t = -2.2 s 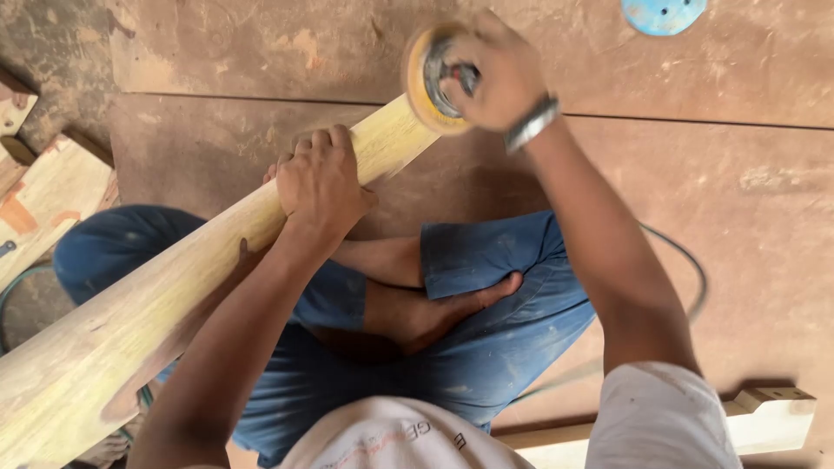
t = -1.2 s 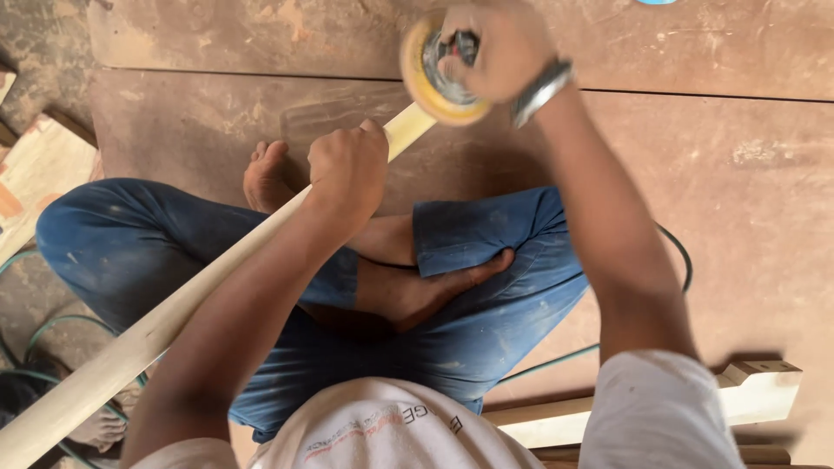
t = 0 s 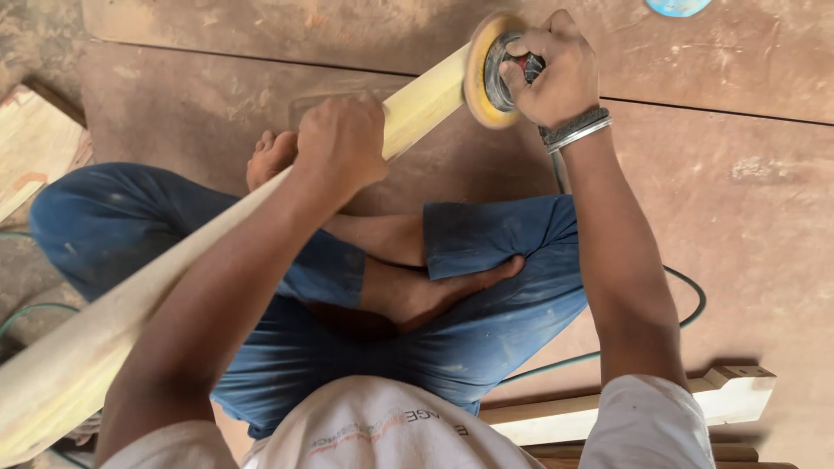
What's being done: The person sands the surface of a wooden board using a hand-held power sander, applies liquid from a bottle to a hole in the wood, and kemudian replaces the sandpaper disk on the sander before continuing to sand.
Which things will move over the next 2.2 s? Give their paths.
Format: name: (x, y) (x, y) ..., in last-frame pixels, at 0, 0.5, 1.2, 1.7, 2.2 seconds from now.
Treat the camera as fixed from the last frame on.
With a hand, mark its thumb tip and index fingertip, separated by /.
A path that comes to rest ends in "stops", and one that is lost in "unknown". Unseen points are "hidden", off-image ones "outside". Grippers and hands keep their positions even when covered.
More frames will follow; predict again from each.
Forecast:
long pale wooden board: (202, 254) (220, 268) (202, 236) (214, 279) (199, 248)
power sander with yellow pad: (506, 70) (496, 70) (481, 70) (483, 42) hidden
left hand: (373, 160)/(367, 122) (373, 150)/(373, 135) (369, 150)/(355, 104) (372, 130)/(362, 109) (371, 120)/(373, 102)

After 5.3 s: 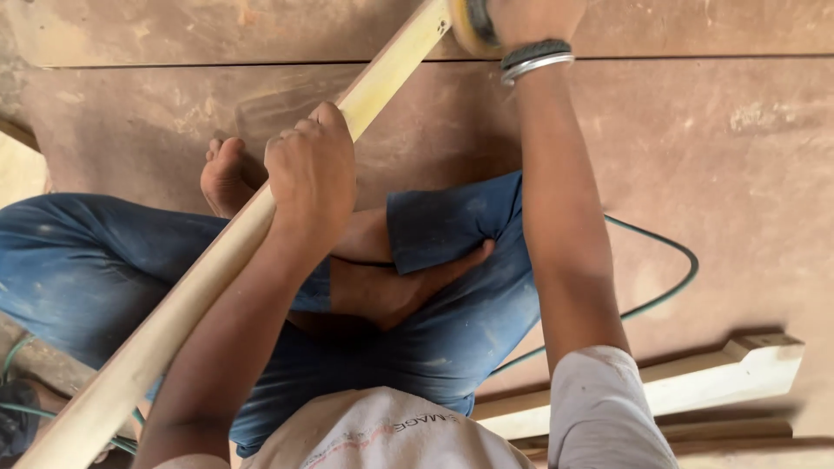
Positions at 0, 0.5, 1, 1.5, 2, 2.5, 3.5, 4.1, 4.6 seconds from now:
long pale wooden board: (222, 261) (211, 241) (213, 246) (221, 261) (216, 282) (209, 279) (200, 268) (244, 227) (238, 241)
power sander with yellow pad: hidden hidden outside (561, 7) (537, 51) (543, 111) (554, 104) (537, 55) (564, 48)
left hand: (329, 150)/(321, 134) (341, 144)/(315, 110) (348, 162)/(313, 111) (368, 181)/(346, 115) (362, 194)/(359, 100) (368, 194)/(357, 95) (372, 172)/(357, 70) (368, 184)/(363, 109) (370, 188)/(364, 113)

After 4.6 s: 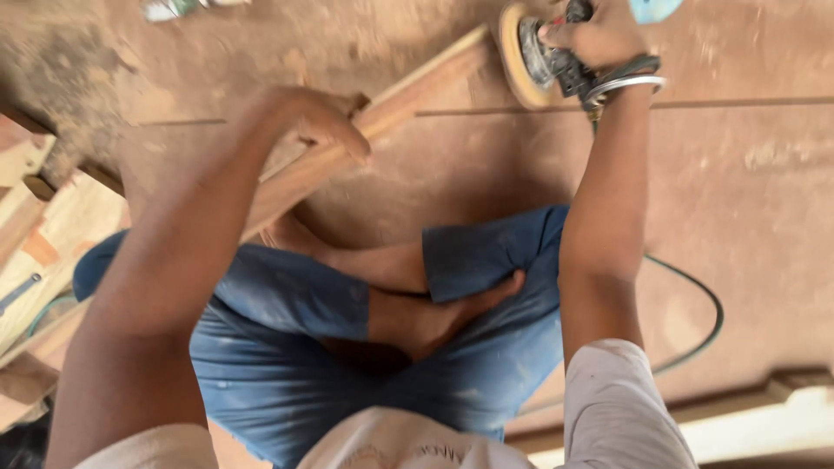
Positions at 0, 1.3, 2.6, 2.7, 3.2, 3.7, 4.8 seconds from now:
long pale wooden board: (254, 208) (221, 190) (185, 221) (183, 218) (160, 194) (178, 198) (183, 228)
power sander with yellow pad: (545, 55) (519, 82) (533, 111) (537, 114) (579, 96) (525, 101) (545, 66)
left hand: (369, 165)/(372, 113) (383, 109)/(345, 119) (373, 115)/(338, 120) (378, 122)/(341, 104) (356, 173)/(365, 102) (344, 187)/(343, 127) (319, 209)/(311, 139)
right hand: (541, 31)/(551, 18) (514, 58)/(520, 40) (529, 91)/(527, 80) (537, 98)/(534, 80) (579, 86)/(585, 57) (520, 84)/(515, 68) (549, 54)/(549, 20)

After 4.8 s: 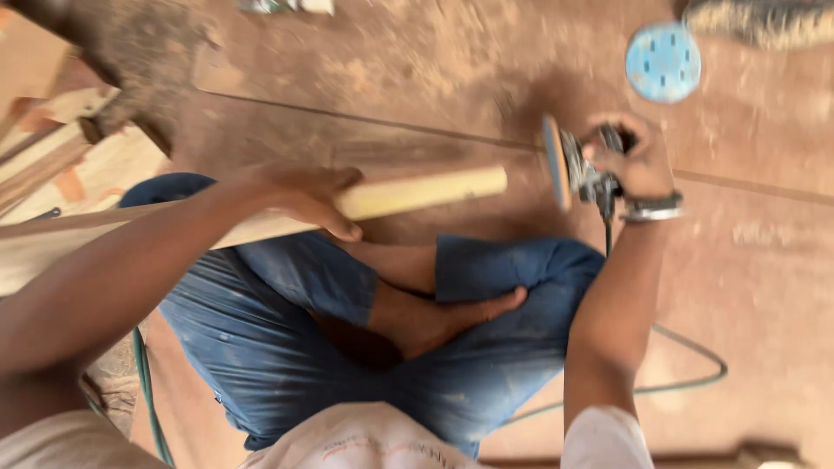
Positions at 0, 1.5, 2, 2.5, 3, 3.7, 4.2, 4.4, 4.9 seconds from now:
long pale wooden board: (222, 228) (260, 204) (277, 190) (294, 193) (308, 201) (466, 285) (487, 293) (482, 293) (465, 285)
power sander with yellow pad: (581, 163) (520, 193) (555, 174) (578, 163) hidden hidden hidden hidden hidden
left hand: (350, 240)/(357, 174) (362, 211)/(366, 182) (354, 189)/(363, 158) (368, 198)/(375, 171) (361, 222)/(381, 176) (319, 301)/(416, 226) (337, 304)/(432, 235) (336, 308)/(421, 239) (368, 311)/(440, 240)
right hand: (587, 154)/(593, 126) (520, 189)/(528, 169) (561, 166)/(582, 138) (577, 162)/(607, 141) unknown

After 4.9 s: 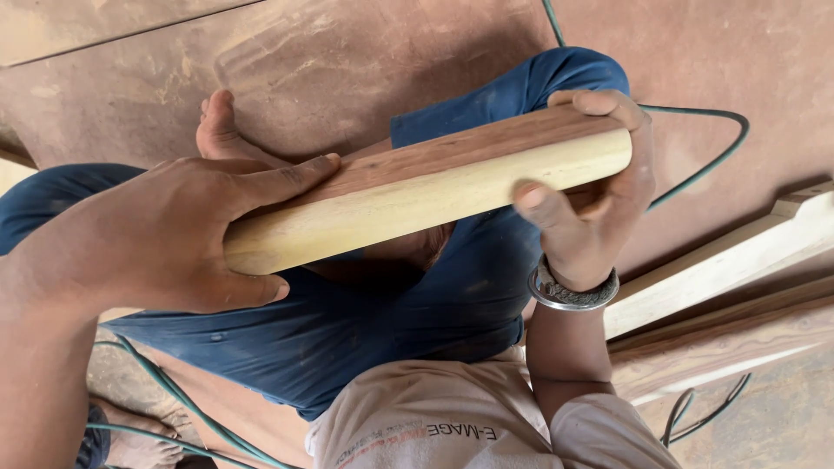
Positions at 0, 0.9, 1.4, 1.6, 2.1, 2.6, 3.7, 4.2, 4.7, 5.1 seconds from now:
long pale wooden board: (378, 208) (160, 271) (95, 298) (99, 259) (123, 187) (116, 155) (18, 318) (137, 213) (167, 215) (157, 211)
small white glue bottle: hidden hidden hidden hidden (102, 288) (102, 288) (334, 190) (499, 108) (603, 120) (714, 125)
left hand: (283, 292)/(329, 154) (302, 233)/(303, 206) (328, 217)/(311, 188) (337, 310)/(296, 277) (188, 399)/(180, 407) (150, 291)/(97, 300) (323, 226)/(294, 200) (357, 177)/(313, 110) (360, 168)/(310, 122) (411, 160)/(372, 127)
right hand: (528, 199)/(589, 96) (475, 150)/(490, 121) (360, 215)/(325, 166) (341, 211)/(310, 177) (330, 206)/(320, 173) (347, 190)/(341, 158) (314, 219)/(310, 171) (464, 124)/(482, 101) (588, 125)/(583, 116) (683, 133)/(687, 110)

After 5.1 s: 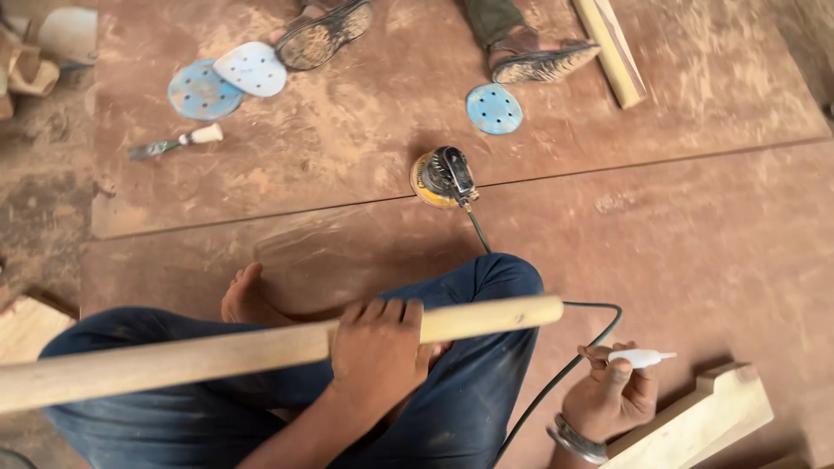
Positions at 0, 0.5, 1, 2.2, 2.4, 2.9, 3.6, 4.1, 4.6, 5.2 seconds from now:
long pale wooden board: (261, 348) (263, 353) (234, 353) (257, 361) (261, 366) (274, 365) (302, 413) (294, 406) (295, 410) (267, 392)
small white glue bottle: (637, 357) (621, 357) (619, 359) (582, 328) (544, 311) (508, 309) (515, 328) (520, 333) (520, 354) (498, 323)
left hand: (434, 347)/(412, 320) (436, 350)/(418, 327) (442, 349)/(424, 323) (413, 363)/(404, 317) (347, 341)/(332, 311) (293, 381)/(238, 338) (316, 311)/(305, 269) (376, 304)/(364, 277) (358, 338)/(343, 324) (305, 416)/(344, 339)
right hand: (622, 361)/(623, 347) (607, 357)/(614, 342) (602, 359)/(603, 342) (566, 332)/(571, 313) (535, 322)/(539, 308) (504, 322)/(516, 302) (516, 339)/(521, 322) (521, 342)/(525, 326) (517, 352)/(525, 336) (495, 323)/(502, 307)

